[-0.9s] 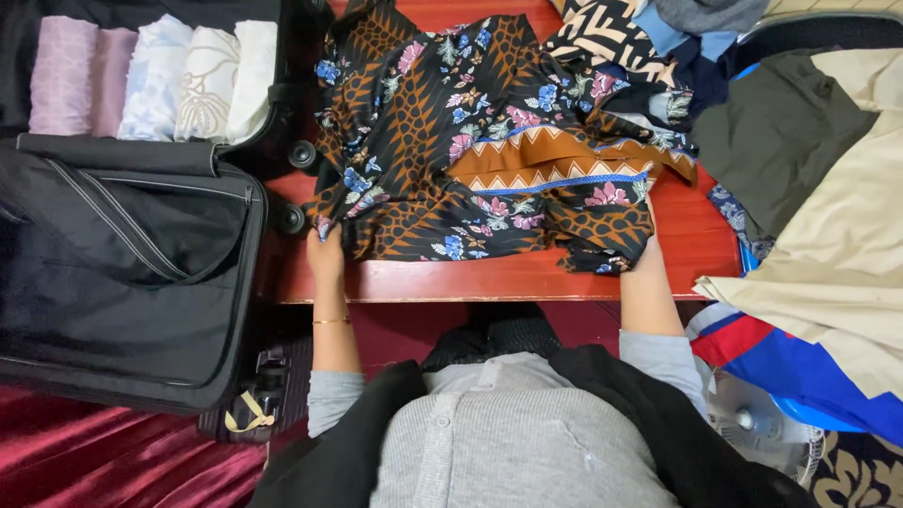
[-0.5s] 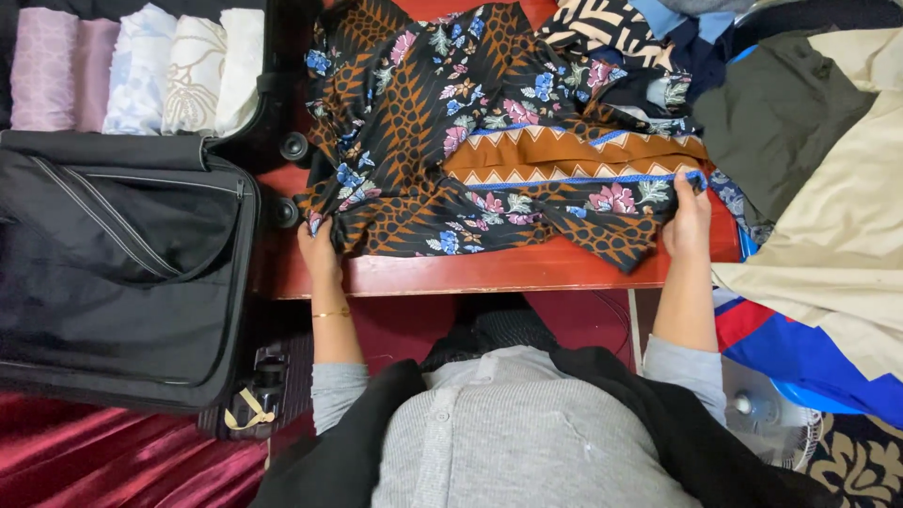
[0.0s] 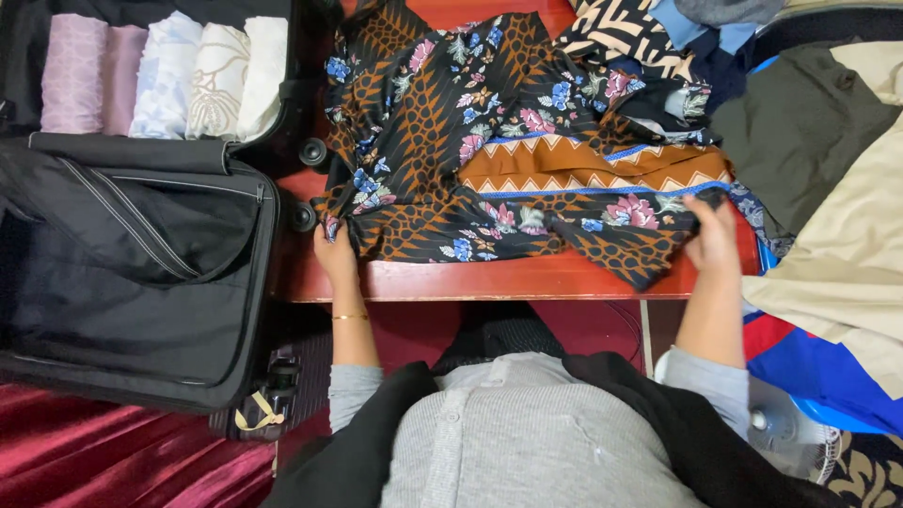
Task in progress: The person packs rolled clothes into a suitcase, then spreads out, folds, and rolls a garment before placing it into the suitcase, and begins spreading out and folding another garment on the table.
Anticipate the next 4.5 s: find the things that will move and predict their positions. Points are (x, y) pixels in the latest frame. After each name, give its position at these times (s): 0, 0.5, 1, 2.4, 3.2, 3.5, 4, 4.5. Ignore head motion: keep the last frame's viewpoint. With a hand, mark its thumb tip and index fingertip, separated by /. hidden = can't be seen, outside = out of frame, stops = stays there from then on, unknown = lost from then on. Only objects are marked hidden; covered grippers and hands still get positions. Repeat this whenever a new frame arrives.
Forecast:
black floral garment with orange trim: (511, 145) (515, 146) (518, 139) (523, 124) (518, 128) (515, 127) (517, 137) (513, 141)
left hand: (343, 220)/(338, 215) (341, 235)/(309, 231) (378, 205)/(356, 186) (399, 165)/(389, 153) (400, 164)/(392, 175) (352, 147)/(353, 134) (352, 195)/(345, 204) (348, 191)/(342, 200)
right hand: (688, 197)/(695, 181) (771, 199)/(820, 182) (673, 192)/(721, 176) unknown

